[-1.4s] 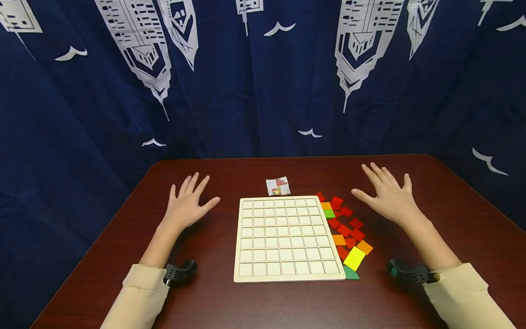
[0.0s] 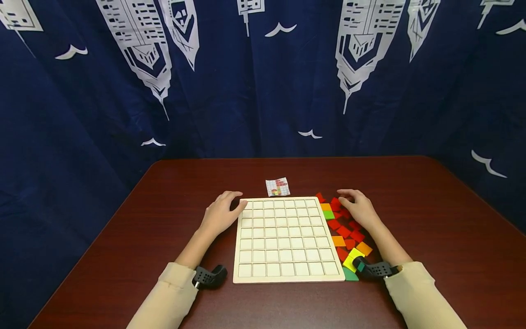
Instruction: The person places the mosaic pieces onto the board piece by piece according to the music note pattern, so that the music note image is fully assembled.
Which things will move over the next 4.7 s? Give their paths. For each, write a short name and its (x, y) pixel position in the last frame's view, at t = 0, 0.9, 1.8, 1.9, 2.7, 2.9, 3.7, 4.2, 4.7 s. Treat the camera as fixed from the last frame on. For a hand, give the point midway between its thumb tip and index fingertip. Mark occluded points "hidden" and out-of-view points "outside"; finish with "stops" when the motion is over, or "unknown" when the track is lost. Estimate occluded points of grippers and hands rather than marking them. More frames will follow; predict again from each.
red square tile: (335, 204) (336, 203) (337, 201) (337, 200) (337, 201) (337, 201) (327, 193) (302, 194) (287, 198)
left hand: (250, 197) (258, 211) unknown
right hand: (345, 195) (343, 201) (344, 201) (345, 201) (344, 201) (344, 200) (332, 190) (306, 190) (293, 196)

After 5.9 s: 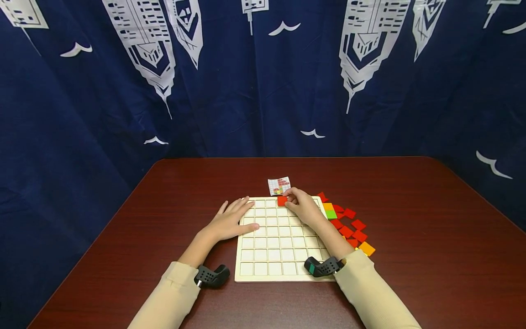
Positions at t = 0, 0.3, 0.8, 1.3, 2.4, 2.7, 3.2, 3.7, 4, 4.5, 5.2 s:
red triangle tile: (322, 197) (322, 197) (322, 197) (322, 197) (322, 197) (322, 197) (321, 195) (322, 194) (323, 194) (323, 193) (306, 194)
right hand: (289, 200) (288, 201) (288, 202) (289, 202) (327, 187) (328, 192) (328, 194) (329, 194) (328, 195) (327, 193) (310, 194)

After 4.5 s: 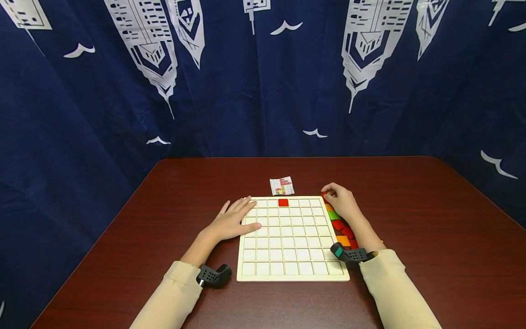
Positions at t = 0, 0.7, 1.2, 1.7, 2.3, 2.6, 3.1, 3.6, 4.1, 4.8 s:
red triangle tile: (325, 193) (308, 194) (296, 199) (294, 200) stops
right hand: (329, 193) (312, 194) (300, 201) (299, 201) (299, 202) (300, 203) (301, 202) (315, 197) (347, 200) (357, 214)

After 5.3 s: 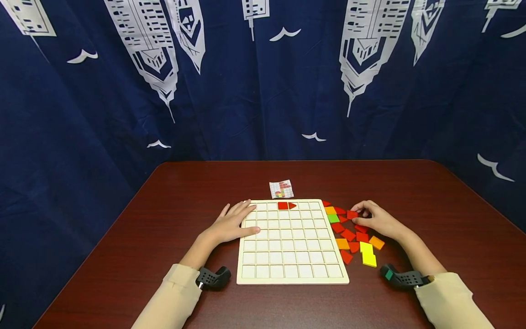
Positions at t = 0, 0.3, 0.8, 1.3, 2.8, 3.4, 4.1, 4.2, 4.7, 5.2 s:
red square tile: (352, 215) (353, 215) (353, 214) (353, 214) (295, 208) (285, 210) stops
right hand: (358, 216) (358, 215) (358, 214) (358, 213) (301, 206) (290, 208) (289, 213) (289, 213) (289, 214) (293, 213)

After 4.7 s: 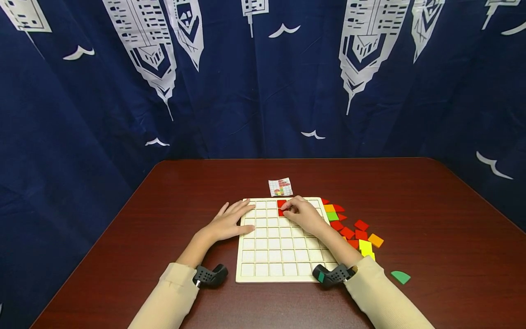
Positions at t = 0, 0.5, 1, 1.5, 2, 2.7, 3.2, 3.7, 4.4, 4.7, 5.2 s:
red square tile: (336, 226) (336, 226) (336, 226) (336, 226) (337, 226) (337, 226) (338, 226) (339, 226) (338, 224) (337, 219) (316, 212)
right hand: (288, 212) (293, 211) (321, 214) (342, 224) (342, 226) (342, 227) (342, 227) (342, 227) (341, 221) (340, 216) (322, 209)

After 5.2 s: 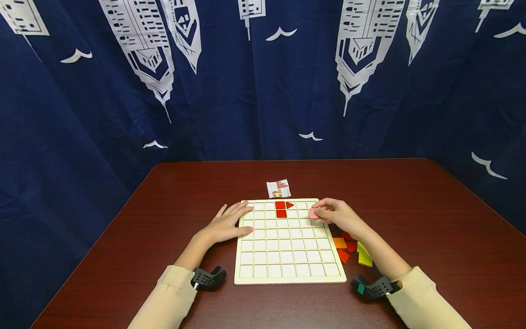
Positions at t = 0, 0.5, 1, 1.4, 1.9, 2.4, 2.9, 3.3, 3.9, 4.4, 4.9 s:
red square tile: (314, 213) (298, 207) (294, 211) stops
right hand: (319, 210) (303, 204) (300, 208) (298, 212) (297, 212) (297, 213) (300, 211) (318, 199) (332, 200) (328, 203) (330, 205)

